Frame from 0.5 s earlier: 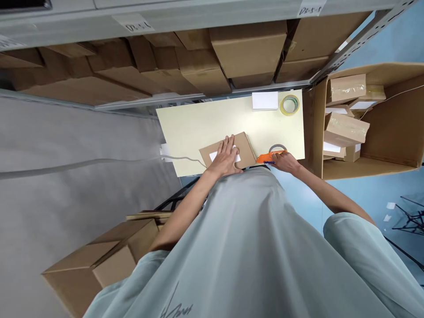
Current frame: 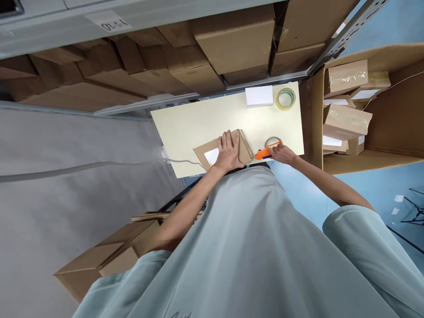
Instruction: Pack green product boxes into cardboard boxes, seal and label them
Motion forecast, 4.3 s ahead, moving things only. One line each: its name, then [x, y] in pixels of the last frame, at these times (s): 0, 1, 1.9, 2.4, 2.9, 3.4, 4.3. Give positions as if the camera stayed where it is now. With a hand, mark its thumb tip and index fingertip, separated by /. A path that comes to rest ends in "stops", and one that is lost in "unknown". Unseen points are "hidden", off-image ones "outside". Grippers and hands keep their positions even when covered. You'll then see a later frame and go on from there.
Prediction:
small brown cardboard box with white label: [223, 152] [216, 154] [215, 145] [201, 136] [207, 140] [210, 144] [209, 145]
orange and blue tape dispenser: [268, 151] [266, 133] [257, 135] [241, 153] [265, 127] [243, 133] [264, 127]
left hand: [247, 165]/[237, 134] [235, 171]/[235, 142] [212, 138]/[188, 137] [217, 129]/[190, 113] [223, 137]/[202, 118] [229, 143]/[199, 125] [224, 161]/[218, 128]
right hand: [269, 155]/[271, 151] [271, 135]/[270, 131] [255, 141]/[257, 132] [243, 157]/[242, 151] [267, 132]/[269, 124] [242, 141]/[247, 134] [265, 131]/[265, 124]

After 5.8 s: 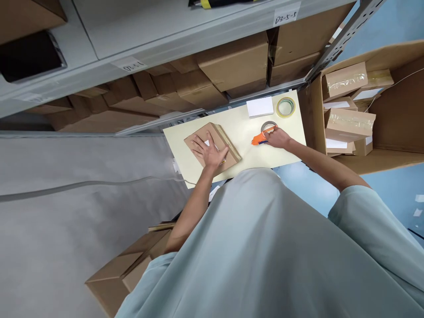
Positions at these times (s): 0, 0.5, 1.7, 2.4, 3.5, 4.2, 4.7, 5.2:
small brown cardboard box with white label: [213, 148] [213, 150] [190, 167] [202, 158] [220, 159] [221, 149] [226, 149] [219, 159]
orange and blue tape dispenser: [264, 135] hidden outside outside stops
left hand: [228, 147]/[207, 133] [230, 149]/[211, 134] [130, 56]/[66, 0] [214, 172]/[199, 167] [205, 154]/[207, 149] [232, 147]/[200, 139] unknown

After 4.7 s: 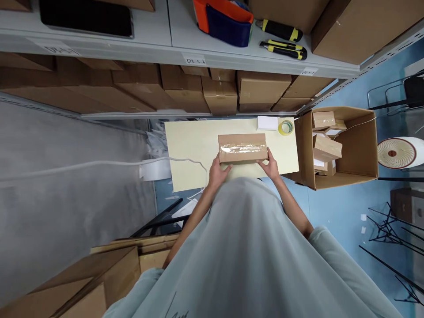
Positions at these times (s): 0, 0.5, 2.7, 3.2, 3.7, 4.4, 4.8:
small brown cardboard box with white label: [243, 148] [238, 155] [350, 162] [341, 153] [329, 161] [330, 174] [330, 174]
right hand: [256, 159]/[266, 146] [259, 143]/[259, 147] [375, 174]/[360, 178] unknown

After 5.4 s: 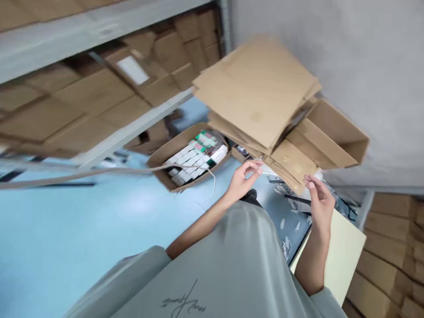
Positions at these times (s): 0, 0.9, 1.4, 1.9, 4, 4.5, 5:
green and white product box with pink picture: hidden [202, 165] [202, 165] [202, 165] [198, 166] [184, 162] [147, 135]
left hand: [263, 171]/[255, 174] [138, 187]/[138, 191] [129, 170]/[132, 175] [178, 173]/[177, 173] [197, 169]/[198, 168] [185, 164]/[185, 164] [146, 145]/[145, 142]
right hand: [309, 183]/[307, 179] [149, 169]/[157, 167] [137, 157]/[148, 157] [188, 163]/[192, 163] [200, 166]/[200, 165] [186, 159]/[188, 159] [149, 135]/[154, 134]

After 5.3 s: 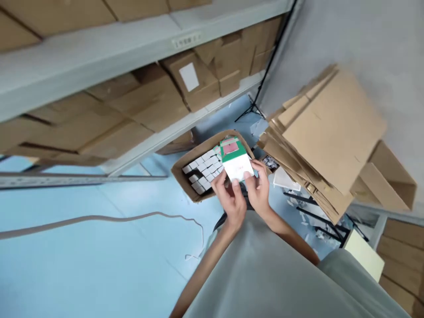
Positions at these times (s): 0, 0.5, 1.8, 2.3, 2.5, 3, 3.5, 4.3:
green and white product box with pink picture: [235, 159] outside outside [387, 302] [388, 301] [392, 306] [390, 302] [383, 294]
left hand: [235, 182]/[227, 170] [367, 301]/[370, 282] [383, 305]/[378, 300] [378, 290]/[373, 287] [380, 287]/[373, 284] [385, 292]/[374, 284] [383, 289]/[372, 280] [367, 277]/[366, 274]
right hand: [247, 174]/[246, 165] outside/[399, 301] [382, 310]/[375, 312] [370, 292]/[375, 300] [372, 294]/[376, 297] [378, 299]/[378, 298] [375, 295]/[375, 294] [371, 288]/[374, 292]

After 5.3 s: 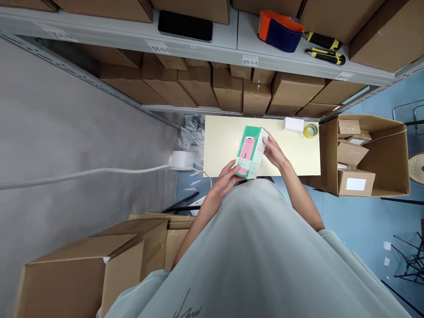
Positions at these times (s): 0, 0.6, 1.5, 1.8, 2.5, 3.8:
green and white product box with pink picture: [251, 152] [252, 156] [255, 160] [265, 154] [277, 145] [263, 143]
left hand: [241, 166]/[242, 162] [243, 176]/[243, 167] [246, 178]/[244, 169] [255, 172]/[255, 165] [275, 161]/[264, 151] [264, 167]/[242, 147]
right hand: [262, 138]/[258, 130] [263, 142]/[258, 136] [272, 141]/[266, 137] [278, 140]/[269, 134] [284, 132]/[282, 124] [280, 128]/[272, 120]

